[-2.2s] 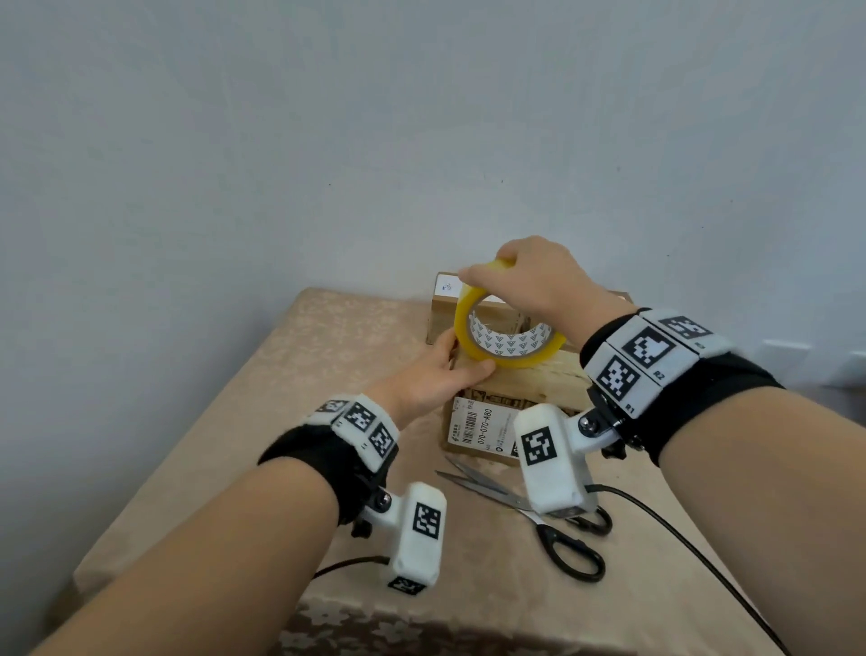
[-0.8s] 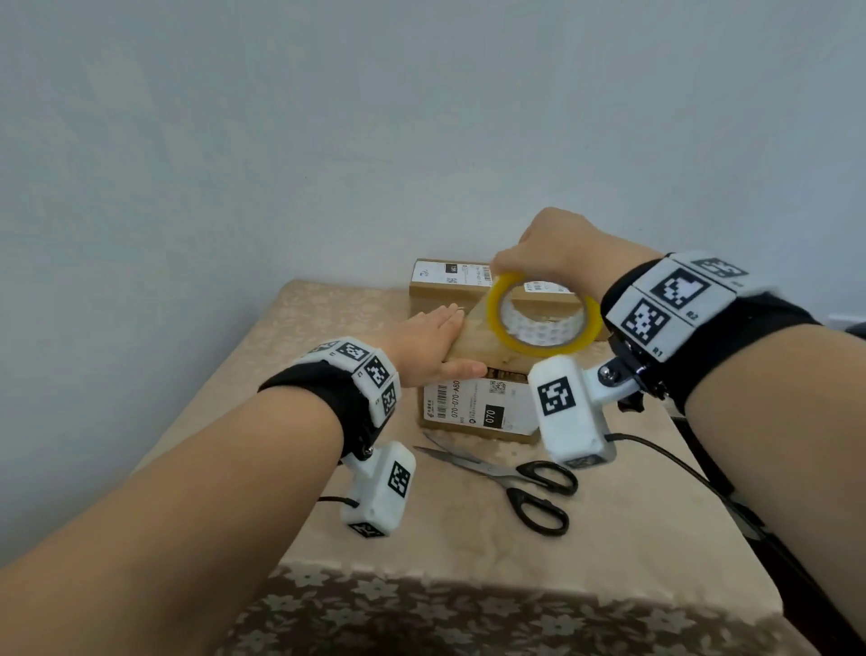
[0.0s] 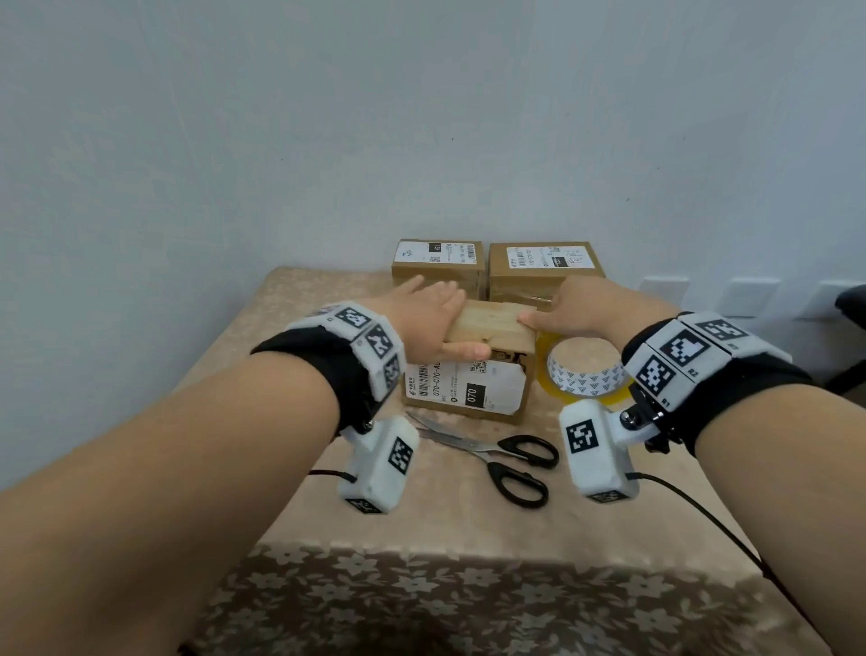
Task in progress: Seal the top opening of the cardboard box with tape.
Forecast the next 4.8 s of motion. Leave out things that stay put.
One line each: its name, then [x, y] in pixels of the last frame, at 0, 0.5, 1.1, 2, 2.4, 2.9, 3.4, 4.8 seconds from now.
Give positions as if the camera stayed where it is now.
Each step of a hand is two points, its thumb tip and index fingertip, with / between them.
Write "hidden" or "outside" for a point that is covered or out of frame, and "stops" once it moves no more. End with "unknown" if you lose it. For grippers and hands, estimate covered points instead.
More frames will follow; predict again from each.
yellow tape roll: [585, 367] [582, 369] [506, 225] [576, 302] [568, 320] [563, 326] [586, 267] [517, 280]
cardboard box with 070 label: [472, 360] [478, 360] [496, 332] [467, 334] [468, 332] [467, 336] [504, 320] [475, 351]
left hand: [495, 350]/[473, 291] [526, 380]/[515, 289] [502, 316]/[464, 266] [460, 323]/[434, 271] [463, 316]/[447, 265] [493, 316]/[461, 256] [532, 304]/[504, 247] [486, 358]/[449, 277]
right hand: [513, 313]/[565, 331] [516, 310]/[569, 330] [472, 167]/[509, 187] [527, 256]/[553, 270] [517, 273]/[543, 293] [517, 275]/[544, 294] [531, 201]/[553, 206] [466, 230]/[504, 239]

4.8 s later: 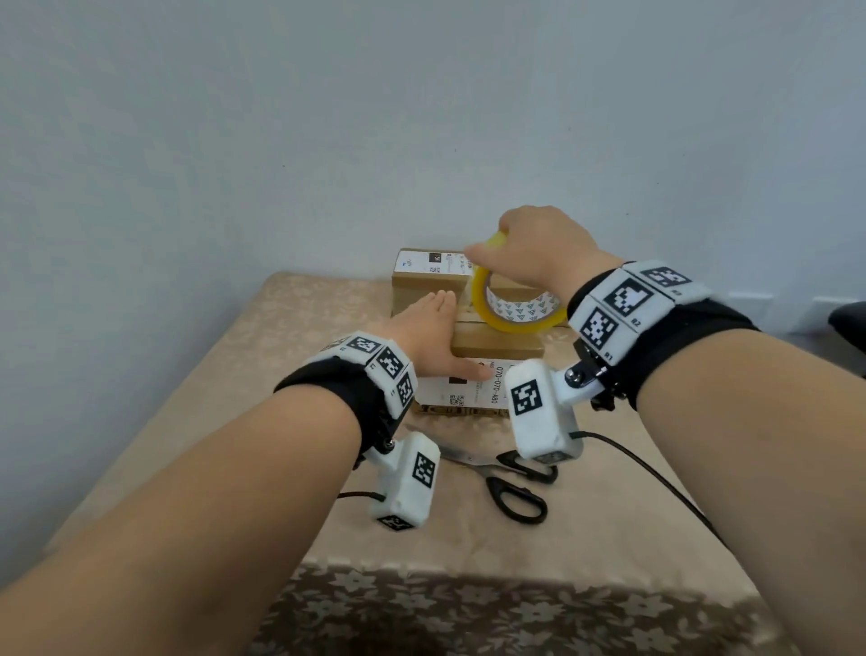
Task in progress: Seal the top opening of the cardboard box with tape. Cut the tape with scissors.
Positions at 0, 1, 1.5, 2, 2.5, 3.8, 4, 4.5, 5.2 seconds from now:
yellow tape roll: [520, 295] [587, 364] [570, 266] [486, 253] [580, 326] [549, 383] [550, 388] [471, 408] [444, 411]
cardboard box with 070 label: [476, 364] [484, 361] [488, 334] [479, 355] [469, 349] [461, 357] [467, 347] [447, 305] [457, 319]
left hand: [487, 371]/[451, 289] [521, 371]/[485, 288] [530, 321]/[492, 258] [484, 325]/[476, 278] [469, 324]/[445, 280] [499, 334]/[460, 274] [505, 334]/[453, 278] [450, 346]/[425, 328] [445, 353]/[434, 331]
right hand: [470, 244]/[507, 254] [535, 313]/[563, 332] [541, 199]/[567, 223] [445, 205]/[478, 216] [513, 271]/[557, 305] [515, 304]/[529, 286] [520, 308]/[525, 303] [480, 350]/[496, 325] [490, 499]/[490, 451]

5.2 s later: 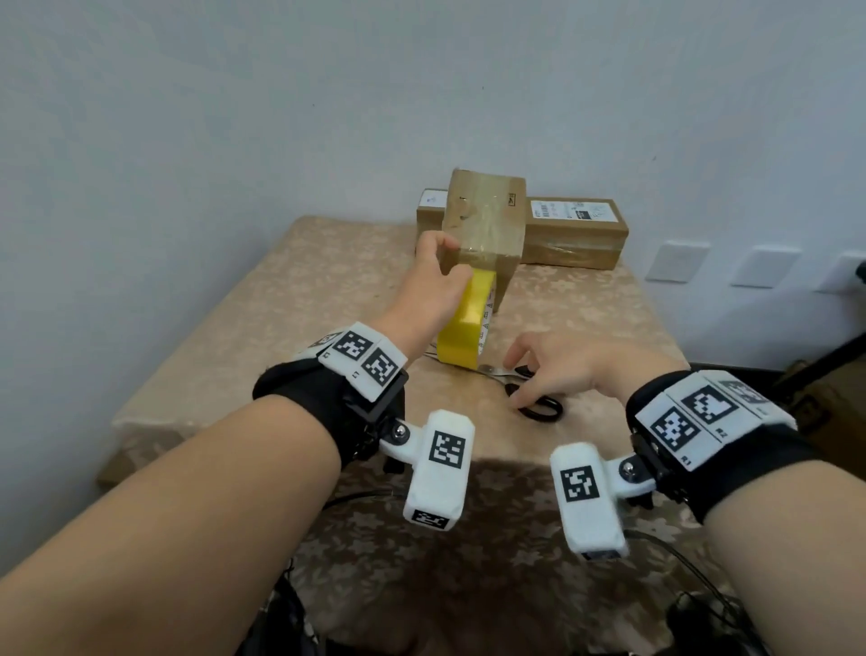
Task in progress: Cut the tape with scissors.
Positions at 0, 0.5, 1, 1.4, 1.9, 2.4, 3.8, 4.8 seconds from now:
yellow tape roll: [467, 321] [449, 322] [454, 300] [437, 308] [445, 321] [433, 329] [431, 311] [432, 306]
cardboard box with 070 label: [483, 231] [478, 232] [501, 231] [501, 230] [498, 228] [480, 231] [477, 231] [510, 235]
black-handled scissors: [503, 379] [519, 380] [556, 332] [559, 317] [529, 300] [519, 306] [510, 290] [506, 272]
left hand: [471, 265]/[460, 245] [465, 252]/[451, 246] [467, 233]/[467, 224] [458, 245]/[460, 231] [469, 258]/[444, 247] [457, 271]/[456, 279] [447, 258]/[442, 266] [456, 255]/[449, 257]
right hand: [508, 401]/[509, 365] [547, 398]/[537, 364] [548, 379]/[546, 354] [549, 334]/[548, 335] [521, 313]/[530, 320] [511, 321]/[519, 325] [498, 308]/[508, 304] [497, 278]/[508, 294]

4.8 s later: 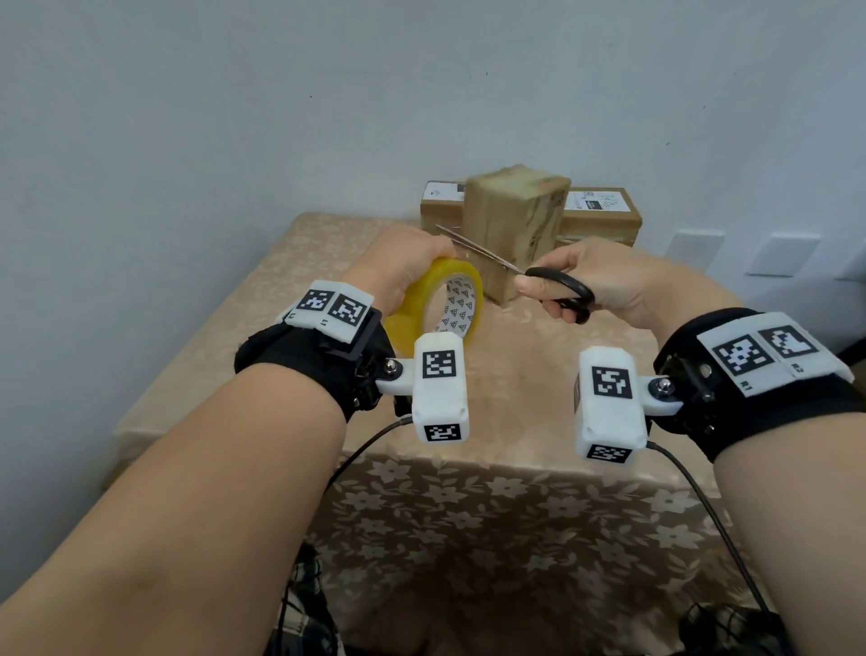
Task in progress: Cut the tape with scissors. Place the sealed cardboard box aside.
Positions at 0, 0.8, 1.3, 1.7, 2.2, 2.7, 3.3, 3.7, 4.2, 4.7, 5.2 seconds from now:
yellow tape roll: [438, 306] [444, 337] [480, 323] [492, 329] [499, 322] [497, 326] [509, 337] [508, 343] [505, 334] [331, 311] [347, 318]
black-handled scissors: [517, 271] [547, 344] [549, 347] [544, 359] stops
left hand: [462, 251]/[456, 254] [464, 269]/[475, 272] [502, 271]/[508, 266] [520, 291]/[528, 283] [528, 288]/[511, 262] [520, 280]/[518, 281] [534, 282]/[529, 286] [534, 289]/[530, 292] [529, 295]/[508, 254] [401, 312]/[386, 295] [514, 192]/[499, 171]
right hand: [507, 277]/[518, 292] [546, 375]/[587, 358] [566, 386]/[595, 376] [526, 302]/[517, 291] [535, 274]/[540, 283] [544, 270]/[563, 247] [543, 286]/[539, 265] [534, 295]/[534, 277] [535, 294]/[544, 303] [507, 270]/[513, 302] [535, 239]/[526, 200]

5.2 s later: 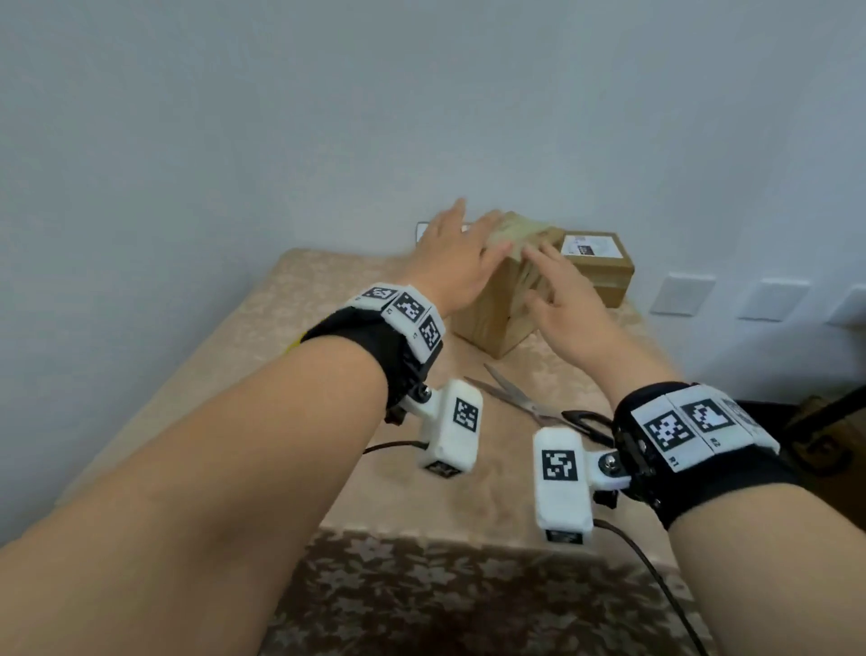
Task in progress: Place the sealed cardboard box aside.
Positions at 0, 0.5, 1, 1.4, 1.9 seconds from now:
cardboard box with 070 label: [506, 283] [540, 304] [495, 327] [497, 286] [342, 191]
left hand: [507, 241]/[491, 218] [535, 336]/[508, 274] [448, 261]/[449, 269] [443, 281]/[437, 252] [320, 172]/[303, 192]
right hand: [528, 288]/[519, 248] [517, 252]/[597, 250] [516, 339]/[567, 242] [561, 242]/[583, 225] [355, 216]/[385, 174]

